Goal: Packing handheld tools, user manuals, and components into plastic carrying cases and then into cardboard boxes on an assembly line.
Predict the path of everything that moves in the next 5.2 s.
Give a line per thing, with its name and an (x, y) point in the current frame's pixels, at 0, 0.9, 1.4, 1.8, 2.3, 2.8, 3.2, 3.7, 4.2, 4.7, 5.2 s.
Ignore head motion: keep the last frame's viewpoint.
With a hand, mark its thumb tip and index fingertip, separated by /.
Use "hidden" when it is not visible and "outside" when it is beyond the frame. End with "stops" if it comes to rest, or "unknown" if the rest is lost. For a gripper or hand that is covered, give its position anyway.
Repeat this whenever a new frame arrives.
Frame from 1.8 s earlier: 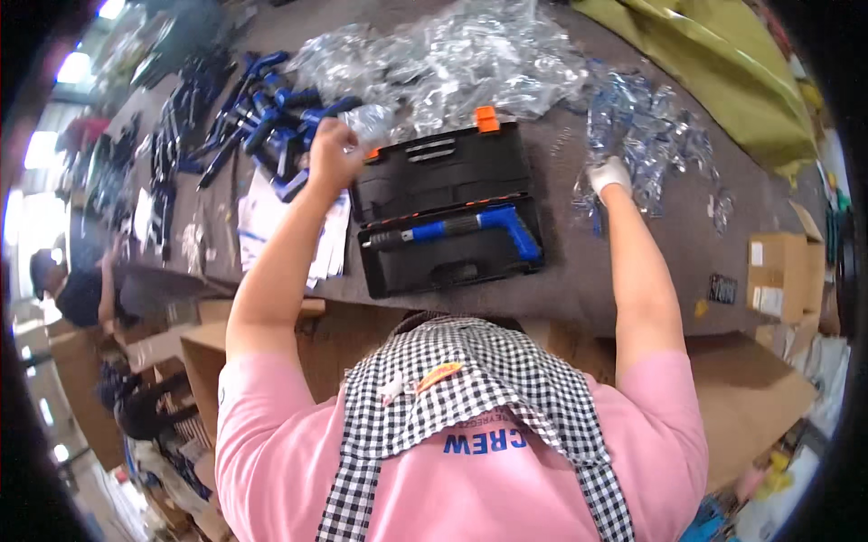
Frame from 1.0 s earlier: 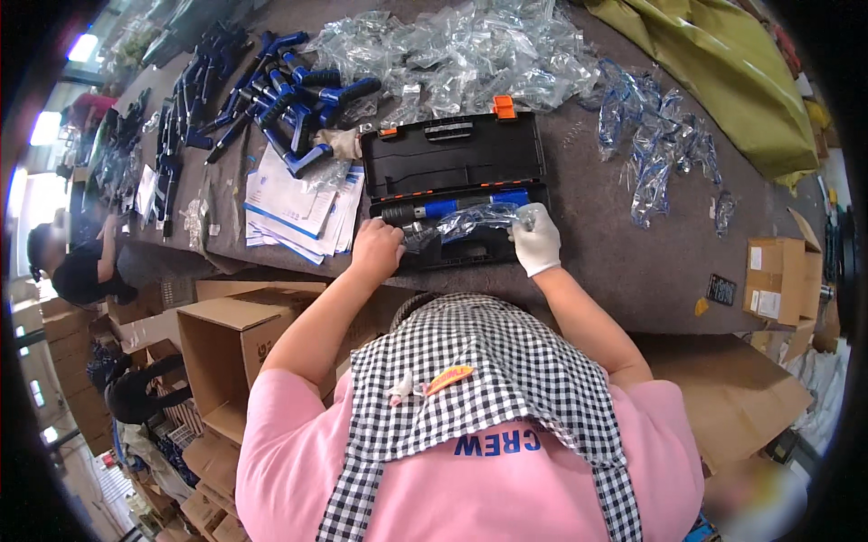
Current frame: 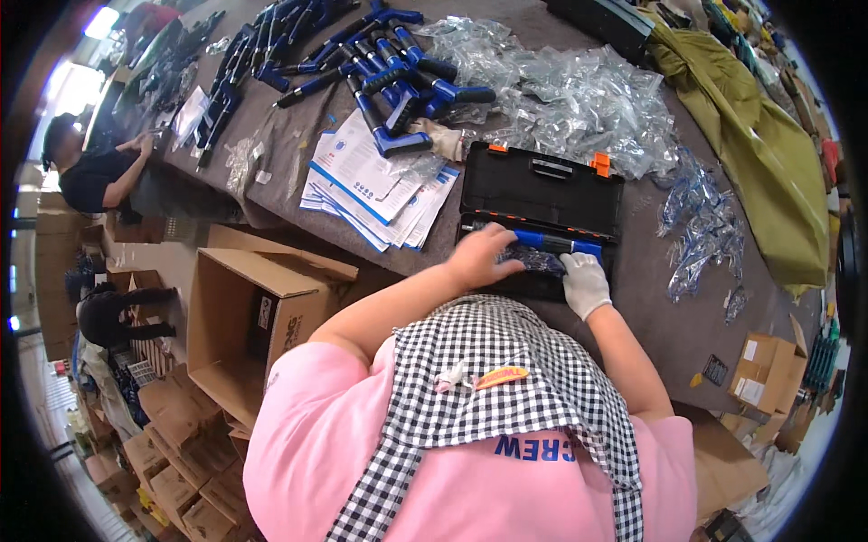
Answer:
black tool case with orange latches: (538, 224) (538, 224) (538, 224) (538, 224) (538, 224) (538, 224) (538, 224) (538, 224) (538, 224) (547, 238) (549, 256)
white and blue manual sheet: (366, 168) (382, 173) (369, 164) (366, 167) (364, 169) (364, 162) (483, 212) (537, 221) (548, 226) (544, 227) hidden
stack of white and blue manuals: (378, 187) (390, 190) (366, 177) stops
blue and black handheld tool: (380, 129) (380, 129) (336, 141) (353, 127) (367, 121) stops
left hand: (518, 268)/(515, 241) (359, 149)/(337, 141) (320, 178)/(313, 175) (376, 168)/(365, 173) (397, 207)/(400, 179) (389, 177)/(385, 178) (527, 260)/(531, 251) (549, 243)/(545, 209) (537, 214)/(536, 193) (518, 173)/(515, 157) (489, 284)/(504, 252)
right hand: (569, 275)/(565, 259) (418, 218)/(442, 211) (420, 180)/(427, 165) (418, 216)/(427, 203) (428, 258)/(430, 238) (443, 260)/(447, 244) (538, 210)/(539, 224) (580, 222)/(584, 230) (562, 265)/(560, 252) (557, 263)/(556, 257) (565, 279)/(580, 262)

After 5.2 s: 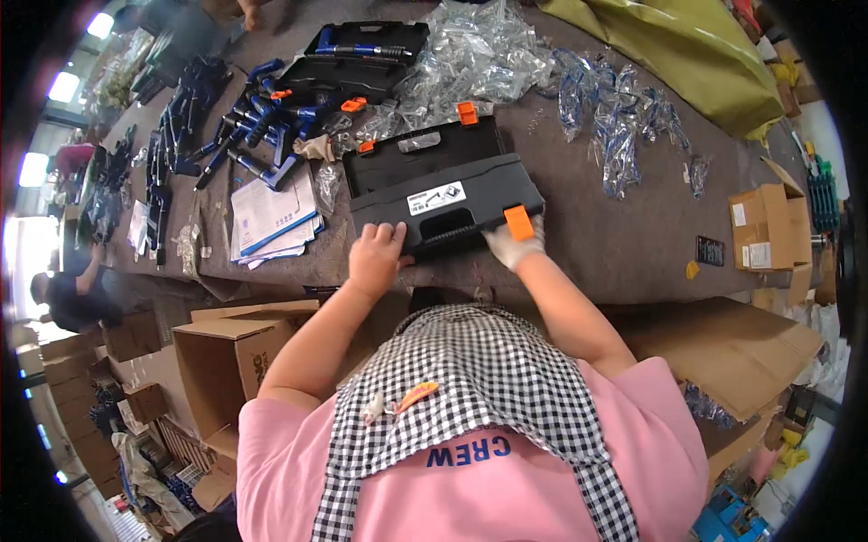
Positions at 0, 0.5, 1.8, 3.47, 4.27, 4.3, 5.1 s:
black tool case with orange latches: (448, 210) (442, 218) (455, 220) (179, 419) (307, 397) (295, 398) hidden
black tool case with orange latches: (423, 153) (423, 153) (423, 153) (391, 224) (349, 203) (351, 201) (421, 194)
left hand: (406, 261)/(403, 226) (408, 273)/(403, 216) (380, 254)/(382, 216) (192, 409)/(199, 412) (306, 369)/(309, 361) (295, 371)/(298, 362) (376, 192)/(363, 187)
right hand: (483, 226)/(492, 203) (508, 242)/(486, 190) (435, 216)/(423, 201) (405, 214)/(374, 192) (354, 231)/(343, 213) (355, 233)/(345, 214) (510, 224)/(537, 195)

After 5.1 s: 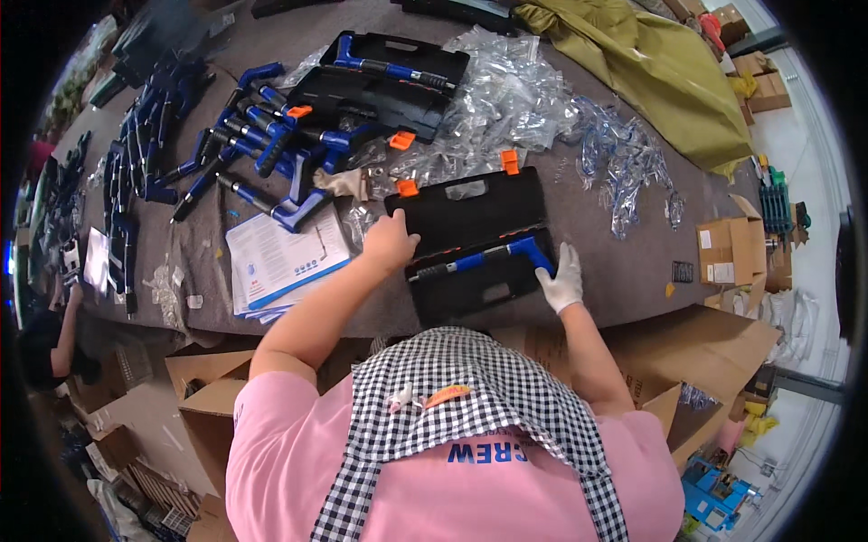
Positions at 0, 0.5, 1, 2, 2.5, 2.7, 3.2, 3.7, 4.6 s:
small clear bag of parts: hidden hidden (420, 239) (455, 289) (443, 296) (443, 296) (443, 296) (443, 296) hidden
bagged safety glasses: (624, 210) (624, 210) (619, 208) (497, 278) (502, 285) (496, 288) (491, 288) (491, 288) hidden
white and blue manual sheet: (287, 253) (287, 253) (287, 253) (287, 253) (287, 253) (287, 253) (288, 252) (295, 250) (488, 247)
left hand: (416, 237)/(398, 229) (415, 167)/(395, 162) (406, 266)/(391, 257) (445, 301)/(444, 279) (478, 288)/(476, 282) (466, 299)/(472, 272) (347, 270)/(331, 243) (305, 241)/(301, 246) (483, 260)/(477, 229)
right hand: (542, 269)/(566, 243) (530, 289)/(548, 264) (616, 201)/(629, 195) (512, 276)/(513, 271) (525, 286)/(517, 278) (533, 289)/(520, 278) (529, 274)/(522, 262) (499, 277)/(495, 266) (534, 240)/(551, 215)

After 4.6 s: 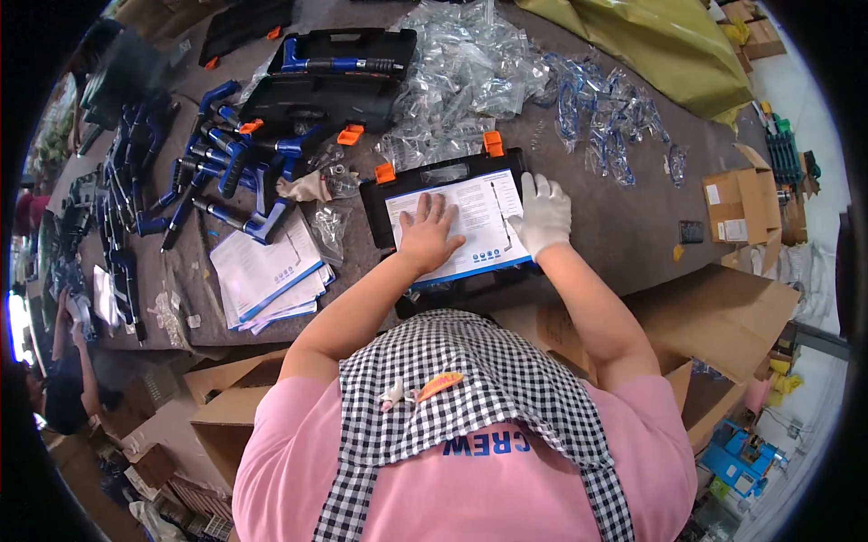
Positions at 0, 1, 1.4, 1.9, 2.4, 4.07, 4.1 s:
black tool case with orange latches: (452, 233) (469, 256) (473, 261) (463, 265) (460, 250) (337, 419) (331, 418)
left hand: (461, 241)/(452, 208) (442, 320)/(439, 271) (425, 328)/(434, 269) (416, 313)/(431, 274) (473, 299)/(470, 278) (305, 419)/(306, 418) (304, 420)/(305, 420)
right hand: (513, 214)/(529, 185) (486, 269)/(486, 253) (532, 287)/(525, 237) (522, 269)/(504, 249) (551, 262)/(556, 220) (401, 281)/(399, 276) (404, 282)/(403, 276)

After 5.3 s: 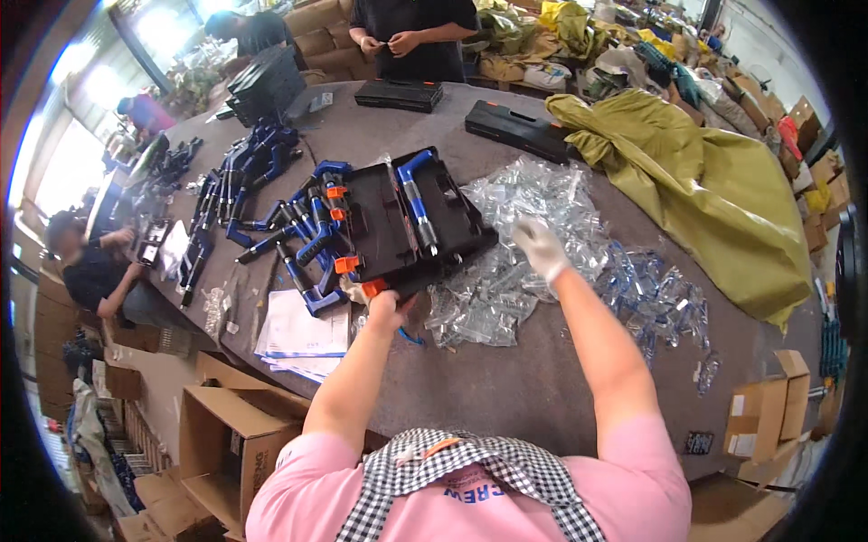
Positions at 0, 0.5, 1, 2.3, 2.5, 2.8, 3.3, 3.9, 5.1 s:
black tool case with orange latches: (400, 217) (411, 250) (484, 382) (476, 373) stops
black tool case with orange latches: (434, 264) (415, 316) (493, 389) hidden hidden hidden (488, 374) hidden hidden
small clear bag of parts: hidden hidden hidden (446, 404) (429, 401) (429, 402) (406, 406) stops
bagged safety glasses: hidden hidden (636, 357) (636, 354) (635, 366) (507, 397) (482, 407) (481, 405) (458, 412)
left hand: (400, 294)/(397, 279) (371, 339)/(375, 321) (422, 319)/(426, 321) (433, 413)/(423, 411) (436, 417)/(425, 409) (443, 414)/(437, 409) (459, 414)/(467, 400) (457, 409)/(454, 406) (343, 358)/(338, 332)
right hand: (510, 234)/(514, 226) (464, 225)/(472, 215) (507, 455)/(508, 454) (649, 340)/(656, 325) (644, 364)/(659, 354) (520, 394)/(545, 384) (509, 408)/(512, 411) (514, 412)/(522, 408) (496, 415)/(503, 394)

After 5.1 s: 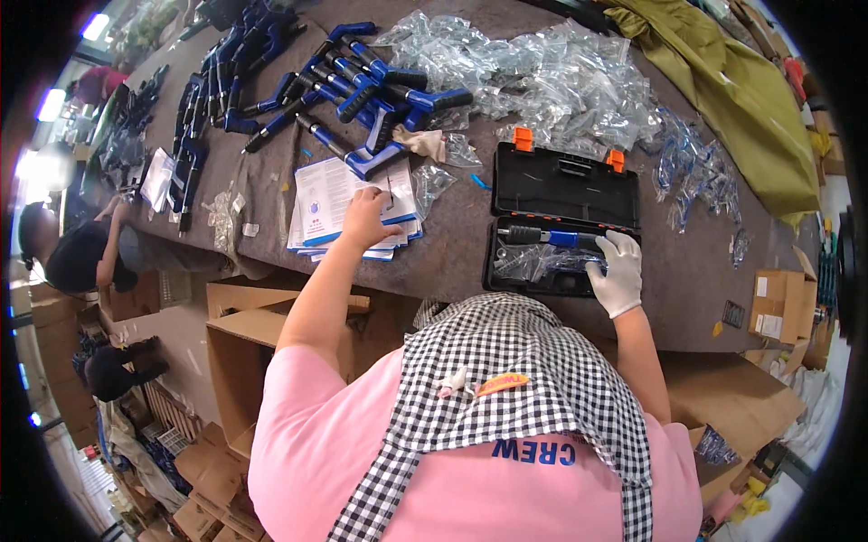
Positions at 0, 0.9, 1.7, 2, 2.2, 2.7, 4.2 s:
black tool case with orange latches: (563, 220) (563, 220) (563, 220) (563, 220) (563, 220) (555, 229) (592, 263)
white and blue manual sheet: (355, 198) (353, 199) (563, 213) (577, 226) (570, 222) (583, 222) hidden
left hand: (397, 228)/(388, 198) (394, 225)/(385, 205) (591, 271)/(590, 244) (565, 237)/(562, 210) (567, 234)/(561, 204) (499, 119)/(495, 137) (526, 301)/(539, 255)
right hand: (593, 264)/(600, 240) (578, 263)/(584, 238) (602, 220)/(596, 221) (617, 228)/(619, 236) (609, 250)/(625, 206) (583, 261)/(586, 257) (617, 318)/(619, 310)

